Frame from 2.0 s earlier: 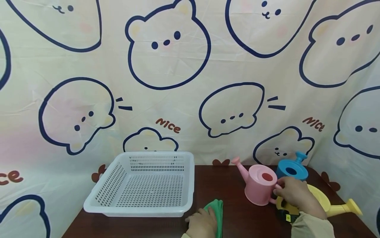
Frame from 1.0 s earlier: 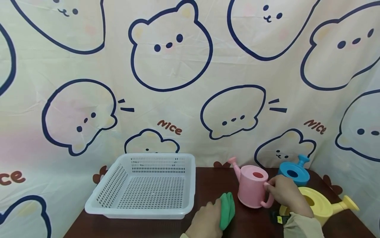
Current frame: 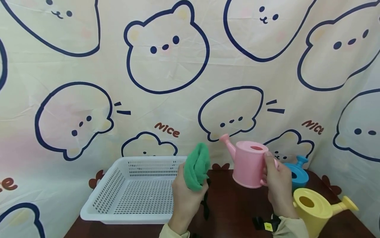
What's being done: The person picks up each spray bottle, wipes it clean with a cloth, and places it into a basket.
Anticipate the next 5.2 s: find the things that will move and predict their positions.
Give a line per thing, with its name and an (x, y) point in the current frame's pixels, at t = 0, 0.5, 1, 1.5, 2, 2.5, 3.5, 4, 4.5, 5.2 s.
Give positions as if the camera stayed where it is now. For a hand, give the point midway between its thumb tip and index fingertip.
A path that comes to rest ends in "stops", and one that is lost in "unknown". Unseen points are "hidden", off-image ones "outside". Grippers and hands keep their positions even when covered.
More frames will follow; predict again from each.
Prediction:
pink watering can: (249, 165) (244, 157) (245, 159) (240, 160) (239, 160) (236, 162) (233, 163) (238, 160) (243, 157) (241, 156)
green cloth: (197, 167) (181, 162) (197, 162) (202, 165) (211, 169) (212, 172) (209, 171) (215, 174) (219, 177) (219, 178)
left hand: (196, 171) (181, 165) (193, 163) (193, 161) (211, 171) (212, 170) (209, 171) (213, 174) (217, 177) (217, 178)
right hand: (262, 161) (259, 159) (261, 159) (257, 160) (254, 161) (252, 163) (249, 163) (255, 162) (259, 161) (254, 162)

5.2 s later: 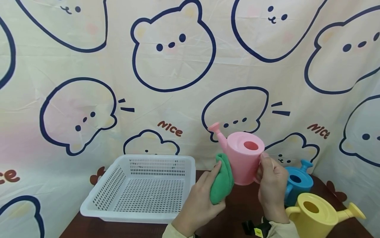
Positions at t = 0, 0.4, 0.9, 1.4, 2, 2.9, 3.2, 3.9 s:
pink watering can: (245, 158) (239, 160) (237, 160) (238, 157) (243, 152) (240, 151) (236, 151) (229, 150)
right hand: (258, 164) (251, 165) (248, 165) (247, 165) (252, 163) (247, 162) (242, 162) (232, 164)

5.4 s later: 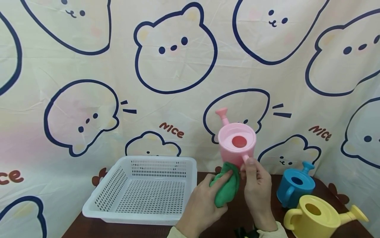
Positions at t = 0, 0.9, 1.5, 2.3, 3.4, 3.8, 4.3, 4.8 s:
pink watering can: (237, 146) (246, 147) (245, 157) (240, 163) (241, 162) (248, 160) (246, 163) (246, 168)
green cloth: (227, 185) (222, 179) (216, 175) (212, 173) (212, 174) (216, 176) (211, 176) (206, 178)
left hand: (226, 187) (219, 180) (215, 177) (212, 174) (212, 175) (215, 178) (211, 175) (207, 173)
right hand: (241, 164) (259, 161) (264, 164) (260, 166) (259, 169) (269, 169) stops

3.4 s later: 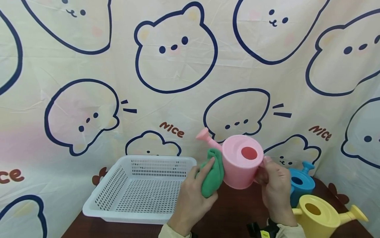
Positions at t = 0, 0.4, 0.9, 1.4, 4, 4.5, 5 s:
pink watering can: (241, 162) (248, 159) (246, 163) (246, 167) hidden (250, 168) (256, 169)
green cloth: (213, 173) (216, 176) (211, 176) (206, 178) (211, 187) (209, 178) (195, 165)
left hand: (212, 174) (215, 177) (211, 175) (207, 172) (213, 183) (209, 174) (194, 165)
right hand: (259, 168) (270, 169) stops

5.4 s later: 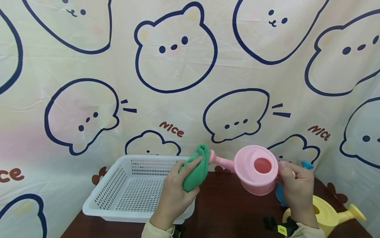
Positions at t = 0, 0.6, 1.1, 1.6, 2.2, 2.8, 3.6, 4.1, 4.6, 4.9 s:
pink watering can: (256, 170) (251, 169) (252, 175) (257, 173) (250, 166) (244, 161) (238, 167) (237, 161) (246, 155) (247, 155)
green cloth: (196, 169) (198, 169) (193, 170) (198, 183) (201, 180) (208, 174) (206, 174) (209, 174) (215, 175) (215, 175)
left hand: (196, 172) (199, 173) (193, 173) (202, 174) (201, 169) (210, 170) (208, 169) (210, 171) (216, 175) (215, 174)
right hand: (274, 168) (265, 167) (270, 173) (275, 165) (270, 166) (259, 165) (253, 168) (253, 165) (262, 163) (265, 163)

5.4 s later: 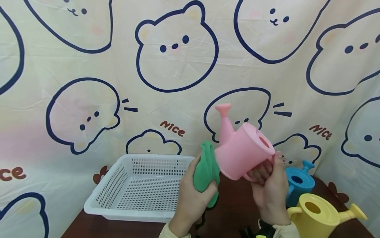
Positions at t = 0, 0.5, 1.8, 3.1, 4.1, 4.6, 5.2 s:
pink watering can: (244, 151) (237, 153) hidden (248, 151) (250, 167) (245, 186) (237, 183)
green cloth: (207, 171) (201, 168) (224, 183) (216, 180) (209, 169) (224, 178) (215, 174)
left hand: (206, 165) (201, 163) (223, 177) (218, 172) (209, 170) (227, 183) (218, 177)
right hand: (267, 158) (257, 160) unknown

